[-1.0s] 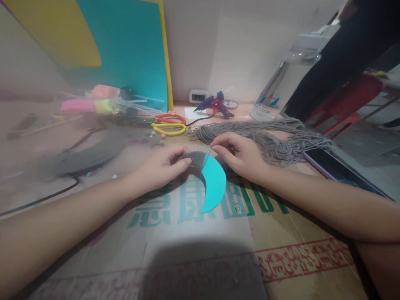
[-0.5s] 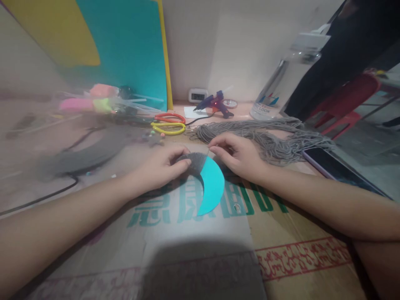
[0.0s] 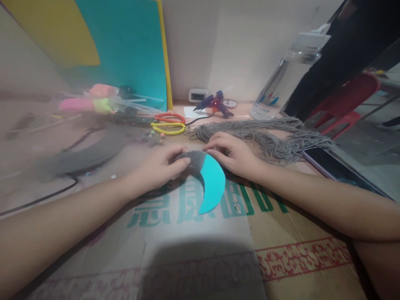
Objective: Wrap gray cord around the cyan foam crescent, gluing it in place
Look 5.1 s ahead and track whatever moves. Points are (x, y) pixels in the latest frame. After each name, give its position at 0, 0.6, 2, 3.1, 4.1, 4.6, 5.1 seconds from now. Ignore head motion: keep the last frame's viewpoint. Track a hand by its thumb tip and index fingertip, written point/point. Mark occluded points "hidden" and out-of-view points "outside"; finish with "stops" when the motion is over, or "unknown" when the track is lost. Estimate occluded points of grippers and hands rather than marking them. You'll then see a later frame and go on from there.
cyan foam crescent: (209, 169) (205, 154) (209, 151) (205, 178) (204, 159) (203, 163) (202, 168)
gray cord strand: (206, 153) (200, 135) (196, 134) (205, 160) (198, 148) (197, 149) (201, 151)
left hand: (191, 160)/(186, 166) (187, 146)/(185, 158) (180, 139)/(185, 142) (198, 165)/(192, 173) (191, 151)/(187, 161) (195, 161)/(193, 160) (196, 164)/(192, 164)
right hand: (209, 150)/(204, 151) (208, 150)/(217, 162) (212, 147)/(220, 159) (207, 153)/(203, 155) (208, 154)/(215, 165) (206, 157)/(211, 167) (204, 163)/(210, 171)

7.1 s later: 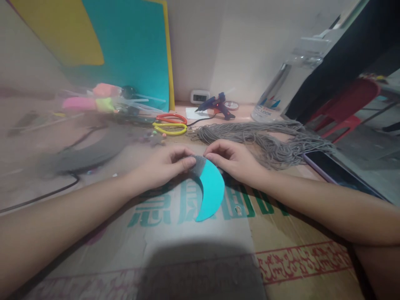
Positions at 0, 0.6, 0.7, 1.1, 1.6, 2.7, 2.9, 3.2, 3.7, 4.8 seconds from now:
cyan foam crescent: (208, 173) (209, 171) (209, 171) (209, 165) (210, 168) (210, 165) (211, 163) (210, 158) (205, 151) (206, 152)
gray cord strand: (204, 160) (205, 158) (205, 158) (204, 150) (206, 150) (206, 150) (206, 149) (203, 150) hidden (196, 173)
left hand: (197, 160)/(196, 166) (197, 159)/(193, 165) (197, 159)/(194, 165) (195, 156)/(191, 160) (197, 159)/(193, 162) (197, 159)/(192, 162) (196, 158)/(191, 161) (194, 154)/(189, 156) unknown
right hand: (207, 156)/(206, 158) (207, 155)/(207, 157) (207, 155)/(206, 157) (210, 150)/(211, 157) (203, 161)/(203, 163) (201, 165)/(207, 169) (202, 167)/(208, 170) (204, 162)/(206, 165) (224, 150)/(204, 140) (234, 113)/(231, 104)

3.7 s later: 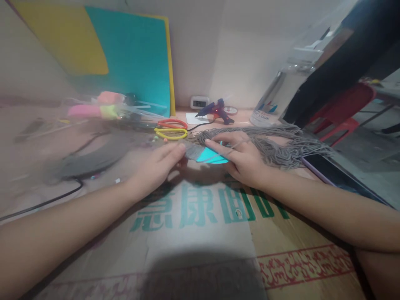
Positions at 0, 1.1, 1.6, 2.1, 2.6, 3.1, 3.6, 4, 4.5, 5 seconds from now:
cyan foam crescent: (206, 156) (206, 156) (207, 157) (202, 159) (198, 146) stops
dark blue hot glue gun: (214, 109) (214, 109) (214, 107) (250, 101) (232, 157) stops
gray cord strand: hidden (197, 177) (196, 178) (192, 178) (192, 165) stops
right hand: (224, 154)/(204, 145) (233, 118)/(229, 110) (214, 119)/(218, 117) (235, 118)/(233, 119) (222, 166)/(224, 164) (218, 168)/(230, 166) (218, 166)/(229, 166) (217, 167)/(230, 166) (218, 166)/(230, 166) (219, 164)/(232, 165)

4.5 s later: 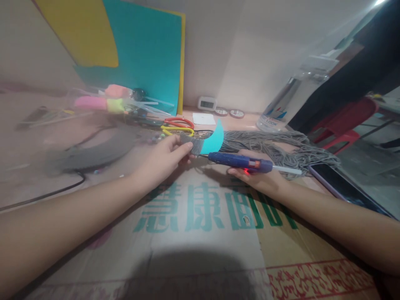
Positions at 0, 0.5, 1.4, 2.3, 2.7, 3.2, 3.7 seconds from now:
dark blue hot glue gun: (242, 163) (243, 162) (244, 159) (245, 156) (246, 155) (245, 153) (250, 154)
right hand: (227, 169)/(239, 170) (228, 167)/(241, 169) (229, 165)/(243, 167) (231, 163)/(241, 164) (231, 161)/(241, 161) stops

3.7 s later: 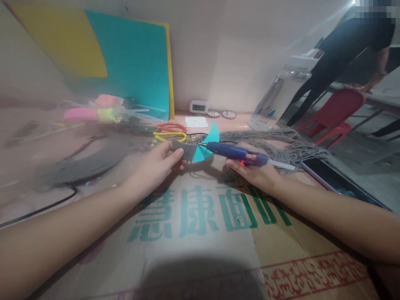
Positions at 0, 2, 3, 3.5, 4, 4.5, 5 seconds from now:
cyan foam crescent: (200, 152) (205, 157) (198, 140) (202, 147) (205, 148) (208, 156) (211, 163)
dark blue hot glue gun: (238, 155) (214, 113) stops
gray cord strand: (196, 176) (195, 177) (196, 164) (201, 160) (199, 158) (203, 158) (205, 159)
left hand: (186, 149)/(182, 157) (191, 153)/(184, 160) (185, 151)/(182, 148) (190, 156)/(185, 154) (191, 159)/(184, 159) (195, 165)/(187, 164) (196, 167)/(188, 166)
right hand: (225, 161)/(234, 162) (214, 123)/(218, 120) (201, 167)/(199, 169) (208, 157)/(207, 158) (206, 168)/(203, 165) (209, 157)/(209, 154) (211, 156)/(211, 153)

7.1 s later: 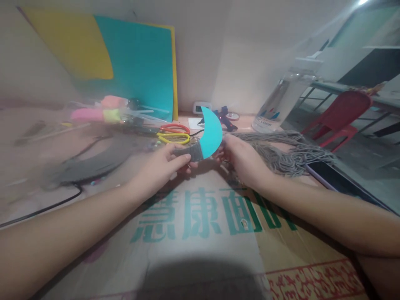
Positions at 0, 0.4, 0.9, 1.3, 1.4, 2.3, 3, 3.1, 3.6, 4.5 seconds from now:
cyan foam crescent: (207, 146) (208, 152) (205, 156) (203, 159) (203, 159) (203, 160) (207, 155) (207, 155) (205, 159) (204, 162)
gray cord strand: (203, 159) (203, 162) (199, 166) (197, 167) (197, 167) (198, 169) (201, 164) (202, 164) (198, 165) (196, 167)
left hand: (193, 156)/(191, 154) (199, 164)/(192, 169) (199, 164)/(194, 169) (195, 156)/(188, 170) (194, 155)/(187, 169) (198, 160)/(191, 169) (199, 162)/(194, 165) (199, 165)/(195, 165) (201, 169)/(196, 171) (199, 172)/(192, 180)
right hand: (225, 136)/(217, 149) (213, 148)/(217, 162) (210, 155)/(215, 168) (207, 158)/(214, 169) (207, 158)/(213, 168) (206, 161)/(208, 164) (207, 157)/(208, 158) (207, 157)/(208, 158) (205, 163)/(208, 168) (202, 167)/(208, 174)

